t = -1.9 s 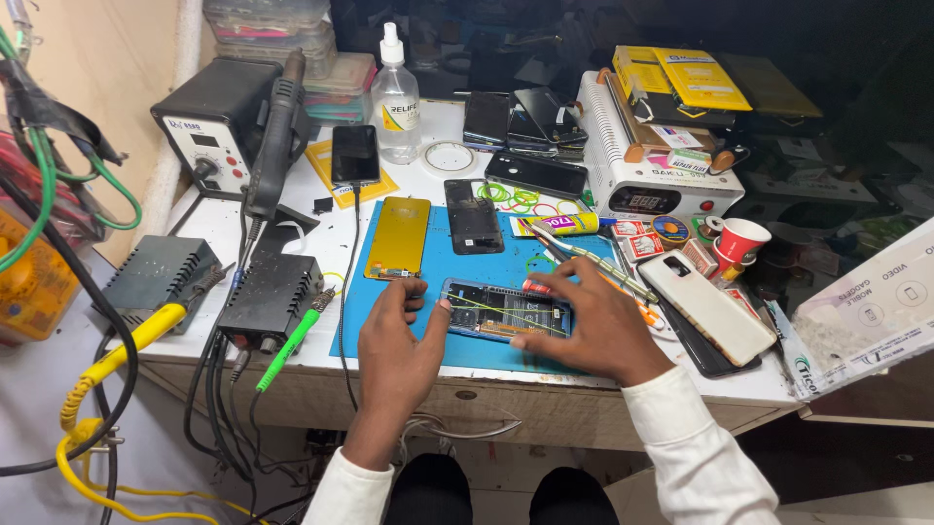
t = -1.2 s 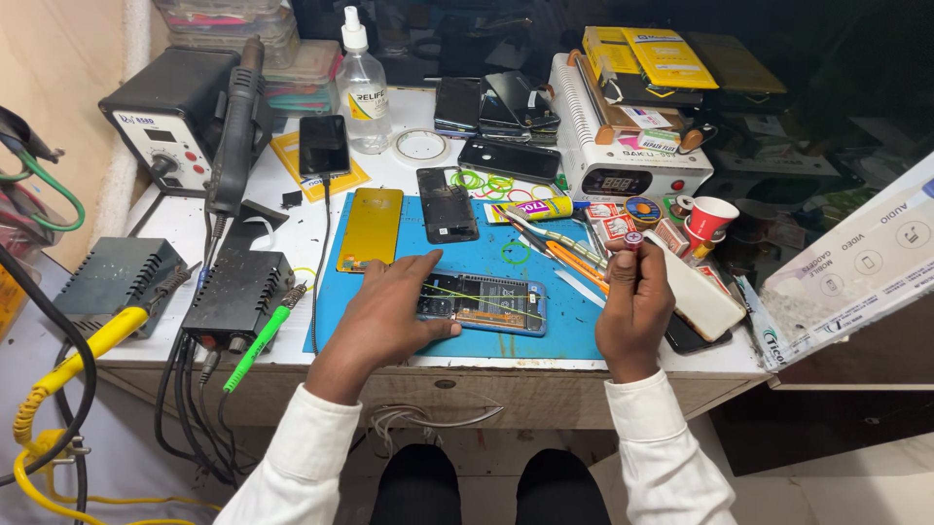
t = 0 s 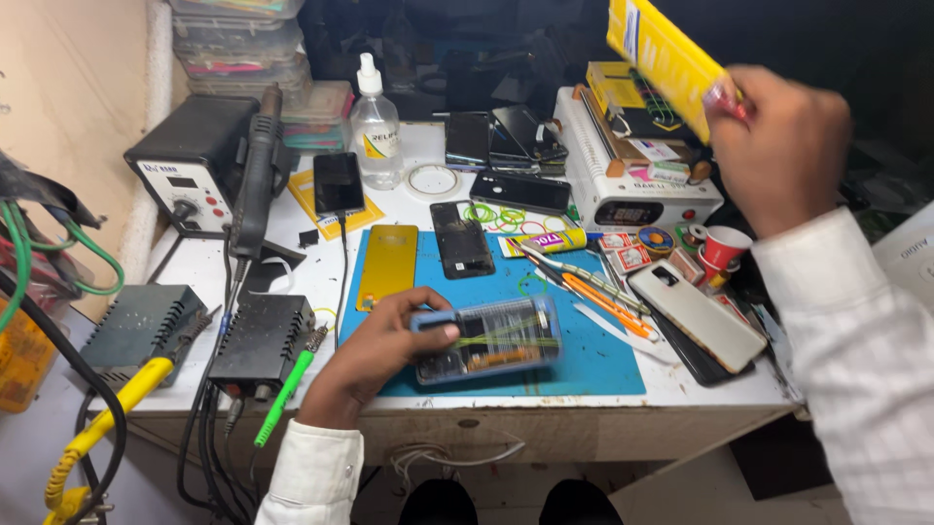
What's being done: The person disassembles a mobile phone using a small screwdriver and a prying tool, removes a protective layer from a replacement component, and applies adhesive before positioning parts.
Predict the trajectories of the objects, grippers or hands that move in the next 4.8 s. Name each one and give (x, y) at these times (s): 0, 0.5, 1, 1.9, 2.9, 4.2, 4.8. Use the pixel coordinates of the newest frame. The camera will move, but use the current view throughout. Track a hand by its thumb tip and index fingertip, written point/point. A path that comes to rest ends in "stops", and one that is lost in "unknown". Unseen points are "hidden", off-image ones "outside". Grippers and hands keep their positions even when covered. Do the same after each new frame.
opened blue phone with green rubber band: (486, 341) (388, 259) (386, 269) (427, 286) (518, 367) (513, 347) (512, 351)
small red screwdriver: (728, 101) (608, 483) (611, 456) (606, 430) (615, 406) (481, 285) (517, 322)
flat yellow packet: (667, 61) (500, 412) (516, 406) (515, 380) (522, 386) (509, 365) (509, 365)
left hand: (460, 334)/(454, 323) (351, 282)/(347, 274) (348, 293)/(341, 281) (389, 301)/(382, 285) (499, 366)/(457, 336) (490, 391)/(464, 318) (478, 398)/(466, 318)
right hand: (723, 101)/(724, 91) (618, 455)/(596, 430) (623, 448)/(589, 406) (616, 431)/(578, 384) (560, 412)/(595, 370) (481, 302)/(479, 286) (511, 339)/(511, 329)

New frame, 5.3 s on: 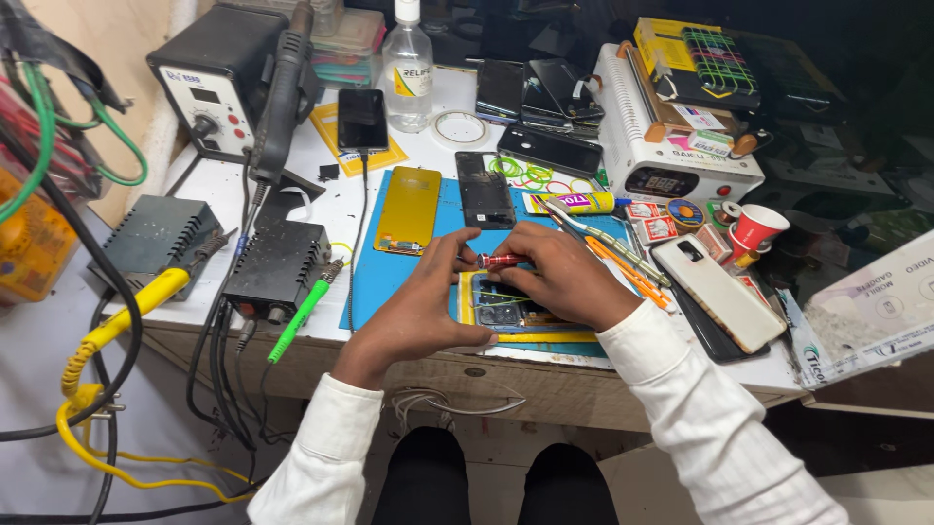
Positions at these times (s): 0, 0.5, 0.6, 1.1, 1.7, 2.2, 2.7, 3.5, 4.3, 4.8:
small red screwdriver: (504, 261) (489, 266) (488, 268) (505, 217) (523, 230) (519, 233) (495, 232) (495, 233) (498, 233) (503, 233)
left hand: (494, 344)/(478, 231) (495, 344)/(468, 217) (495, 344)/(468, 217) (496, 344)/(471, 218) (501, 344)/(481, 241) (491, 344)/(475, 270) stops
right hand: (499, 276)/(504, 261) (487, 280)/(489, 268) (490, 280)/(487, 269) (506, 239)/(494, 231) (504, 236)/(545, 205) (504, 236)/(541, 205) (491, 236)/(513, 194) (492, 228)/(506, 201) (497, 232)/(513, 205) (503, 220)/(521, 199)

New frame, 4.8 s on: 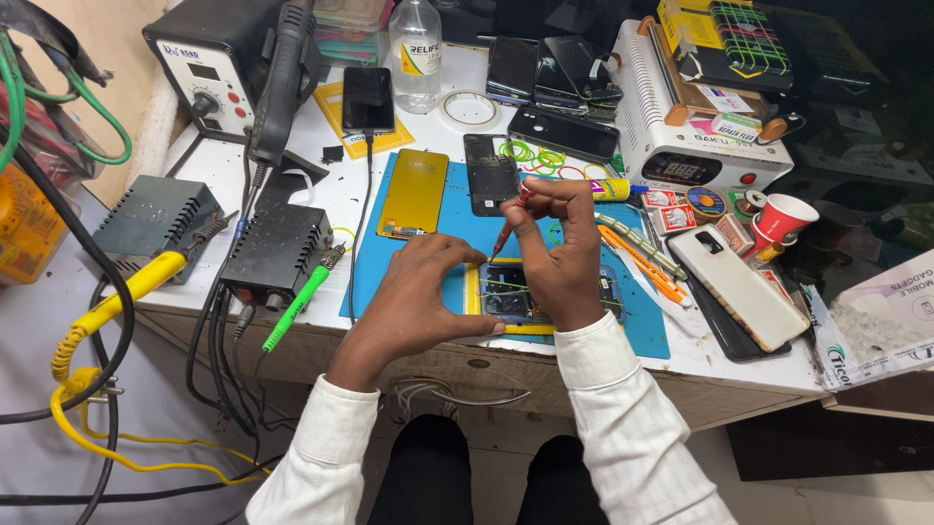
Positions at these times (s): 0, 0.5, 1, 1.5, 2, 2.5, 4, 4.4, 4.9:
small red screwdriver: (509, 222) (512, 218) (504, 221) (505, 222) (584, 210) (543, 306) (578, 253) (560, 253) (539, 244)
left hand: (497, 336)/(479, 264) (490, 271)/(485, 259) (490, 267)/(482, 262) (490, 270)/(481, 266) (490, 270)/(482, 267) (486, 270)/(480, 265) (509, 336)/(506, 270) stops
right hand: (509, 208)/(529, 186) (500, 215)/(534, 185) (507, 215)/(520, 189) (504, 216)/(521, 189) (592, 206)/(605, 156) (540, 320)/(538, 300) (589, 238)/(574, 248) (569, 232)/(558, 249) (537, 218)/(535, 246)

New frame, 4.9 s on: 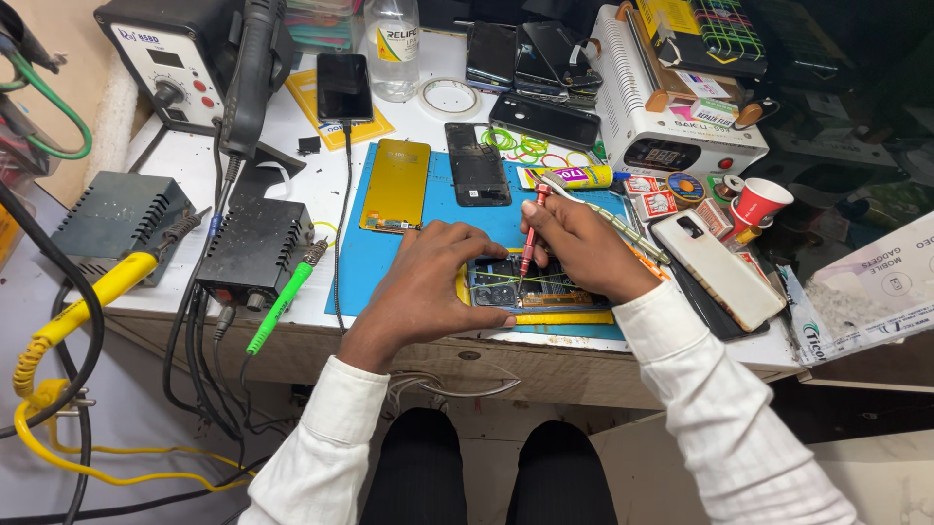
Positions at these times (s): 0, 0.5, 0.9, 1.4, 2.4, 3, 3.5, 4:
small red screwdriver: (533, 233) (537, 233) (523, 235) (520, 231) (595, 315) (655, 206) (566, 233) (566, 233)
right hand: (529, 207)/(527, 235) (534, 207)/(528, 235) (522, 208)/(522, 234) (515, 203)/(518, 238) (581, 315)/(590, 314) (636, 221)/(626, 232) (628, 171)/(631, 167) (637, 221)/(650, 218)

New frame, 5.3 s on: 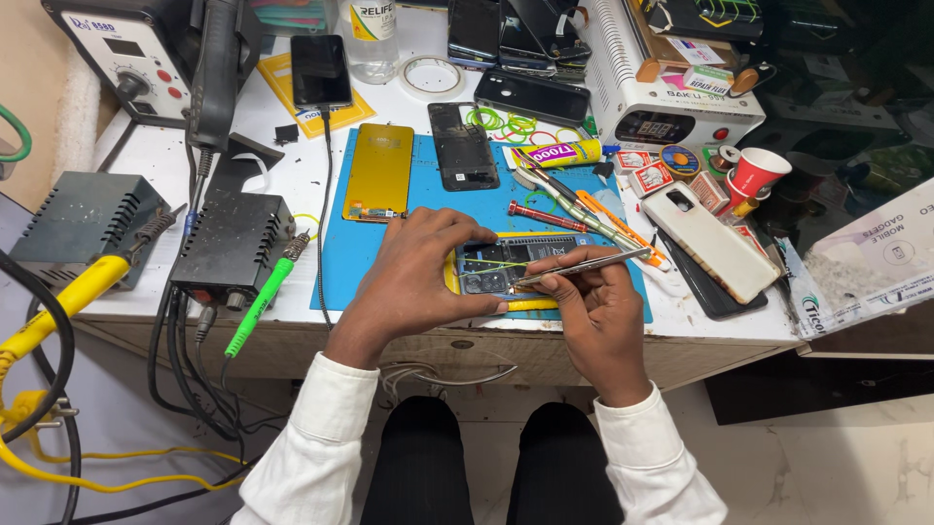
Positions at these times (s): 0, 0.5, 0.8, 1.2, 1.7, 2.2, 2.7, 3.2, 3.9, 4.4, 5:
small red screwdriver: (550, 219) (550, 219) (550, 219) (550, 219) (550, 219) (550, 219) (559, 162) (471, 238) (639, 221) (626, 228) (610, 220)
silver metal tweezers: (587, 265) (590, 264) (592, 259) (543, 223) (476, 145) (480, 216) stops
left hand: (499, 315)/(488, 246) (500, 313)/(490, 245) (500, 314)/(489, 245) (491, 266)/(481, 242) (473, 243)/(466, 226) (459, 227)/(451, 226) (421, 195)/(436, 218) (400, 186)/(423, 216) (500, 314)/(493, 229) stops
right hand: (549, 278)/(561, 262) (554, 271)/(567, 261) (559, 261)/(572, 254) (518, 237)/(528, 217) (482, 162)/(484, 147) (534, 167)/(537, 156) (558, 185)/(568, 169) (481, 255)/(484, 242) (618, 241)/(624, 234) (605, 249)/(610, 237) (596, 242)/(599, 231)

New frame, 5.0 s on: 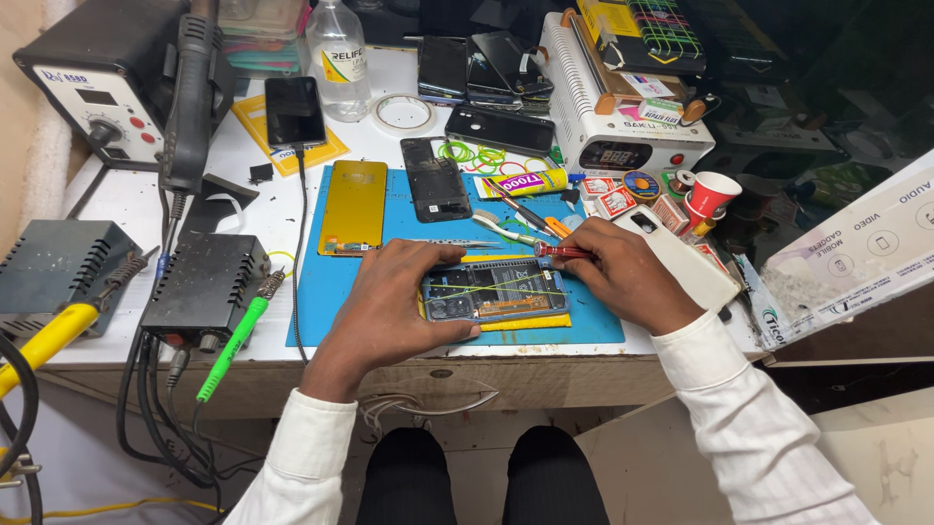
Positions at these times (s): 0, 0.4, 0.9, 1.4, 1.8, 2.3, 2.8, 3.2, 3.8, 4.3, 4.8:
small red screwdriver: (562, 251) (558, 253) (596, 256) (590, 261) (585, 274) (689, 237) (657, 246) (638, 259) (624, 244) (625, 238) (616, 225)
right hand: (563, 265)/(565, 254) (564, 265)/(562, 252) (555, 264)/(564, 253) (554, 266)/(567, 253) (559, 271)/(565, 254) (611, 214)/(615, 201) (587, 229)/(637, 195) (582, 231)/(627, 197) (578, 215)/(609, 184) (587, 213)/(613, 191) (578, 219)/(604, 189)

